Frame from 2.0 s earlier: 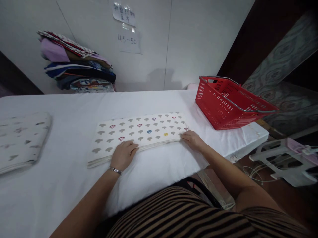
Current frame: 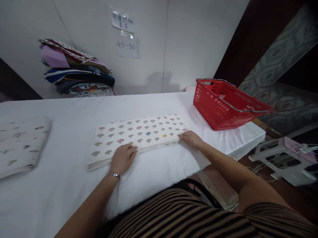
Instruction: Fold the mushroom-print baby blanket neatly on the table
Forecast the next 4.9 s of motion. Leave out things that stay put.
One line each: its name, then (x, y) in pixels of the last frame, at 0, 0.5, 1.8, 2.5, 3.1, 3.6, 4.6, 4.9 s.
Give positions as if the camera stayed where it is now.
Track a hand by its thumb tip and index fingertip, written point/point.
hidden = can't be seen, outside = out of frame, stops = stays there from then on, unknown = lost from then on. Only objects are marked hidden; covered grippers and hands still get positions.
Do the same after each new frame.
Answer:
white mushroom-print baby blanket: (139, 137) (140, 138) (147, 134) (146, 134) (142, 125) stops
left hand: (136, 151)/(138, 149) (136, 153)/(138, 149) (112, 160)/(116, 154) (108, 161)/(111, 155) (99, 100)/(97, 100) (96, 90)/(95, 90) (105, 90)/(104, 90) (104, 92)/(103, 93)
right hand: (182, 139)/(178, 139) (182, 138)/(179, 138) (182, 140)/(178, 138) (182, 140)/(178, 138) (173, 98)/(172, 99) (168, 90)/(167, 90) (159, 90)/(160, 92) (160, 91)/(161, 92)

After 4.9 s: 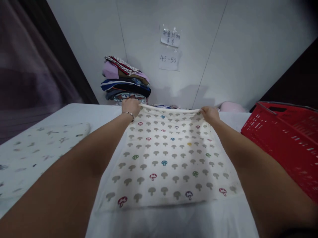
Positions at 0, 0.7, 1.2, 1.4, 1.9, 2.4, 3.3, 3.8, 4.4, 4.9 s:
white mushroom-print baby blanket: (170, 151) (173, 174) (176, 182) (175, 180) (175, 180) (175, 180) (173, 178) (172, 179) (173, 177) (175, 175)
left hand: (140, 106)/(139, 106) (126, 186)/(130, 180) (120, 208)/(125, 199) (121, 210)/(128, 201) (153, 197)/(163, 189) (168, 194)/(173, 192) (168, 199)/(172, 196) (174, 197)/(182, 192) (175, 201)/(183, 195) (162, 168)/(159, 155)
right hand: (201, 110)/(200, 111) (223, 183)/(218, 176) (231, 196)/(225, 188) (229, 198)/(223, 191) (211, 193)/(202, 185) (200, 194)/(195, 191) (200, 198)/(193, 192) (216, 199)/(208, 188) (210, 187)/(207, 170) (187, 165)/(187, 151)

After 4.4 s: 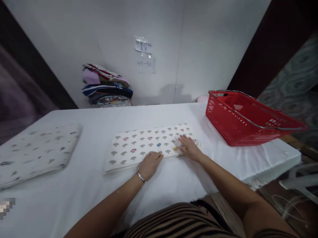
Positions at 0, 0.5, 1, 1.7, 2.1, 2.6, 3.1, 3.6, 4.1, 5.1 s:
white mushroom-print baby blanket: (153, 144) (154, 143) (154, 143) (154, 143) (154, 143) (154, 143) (154, 143) (159, 147) stops
left hand: (158, 161)/(163, 157) (146, 143)/(144, 137) (144, 135)/(139, 130) (142, 136)/(137, 130) (136, 135)/(130, 131) unknown
right hand: (179, 148)/(178, 139) (164, 139)/(165, 131) (155, 136)/(157, 128) (178, 129)/(182, 124) (179, 130)/(182, 125) (169, 134)/(171, 128) (162, 142)/(162, 136) (146, 168)/(142, 157) (150, 166)/(145, 159) (151, 166)/(146, 158)

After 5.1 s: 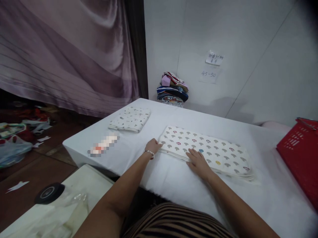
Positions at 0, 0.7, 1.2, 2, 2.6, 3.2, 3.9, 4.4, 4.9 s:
white mushroom-print baby blanket: (204, 149) (202, 149) (199, 148) (200, 149) (199, 146) (199, 146) (199, 146) (195, 145) (193, 145)
right hand: (189, 162)/(186, 154) (174, 133)/(171, 129) (169, 129)/(167, 129) (169, 126)/(168, 125) (160, 137)/(162, 131) (164, 134)/(168, 128) (165, 133)/(169, 129) (172, 141)/(174, 135) (224, 158)/(228, 154)

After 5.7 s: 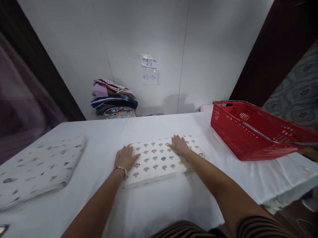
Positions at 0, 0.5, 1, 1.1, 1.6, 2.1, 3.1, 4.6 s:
left hand: (139, 154)/(134, 148) (137, 155)/(130, 149) (132, 147)/(131, 143) (133, 146)/(132, 142) (133, 142)/(131, 141) (148, 149)/(146, 142) (136, 167)/(135, 160) (143, 174)/(145, 172)
right hand: (170, 145)/(172, 138) (176, 141)/(179, 135) (181, 139)/(178, 135) (181, 141)/(179, 135) (182, 137)/(182, 134) (162, 147)/(162, 139) (174, 158)/(172, 152) (159, 171)/(157, 169)

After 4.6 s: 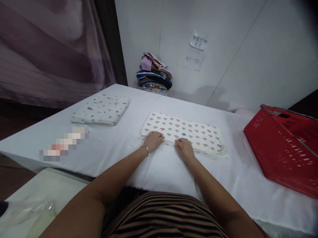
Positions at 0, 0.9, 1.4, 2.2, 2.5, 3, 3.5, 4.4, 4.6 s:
left hand: (163, 141)/(164, 140) (166, 142)/(166, 140) (167, 139)/(166, 141) (167, 139)/(166, 139) (166, 139)/(168, 140) (166, 139)/(166, 141) (166, 141)/(167, 142) (163, 141)/(163, 142) (155, 139)/(156, 139)

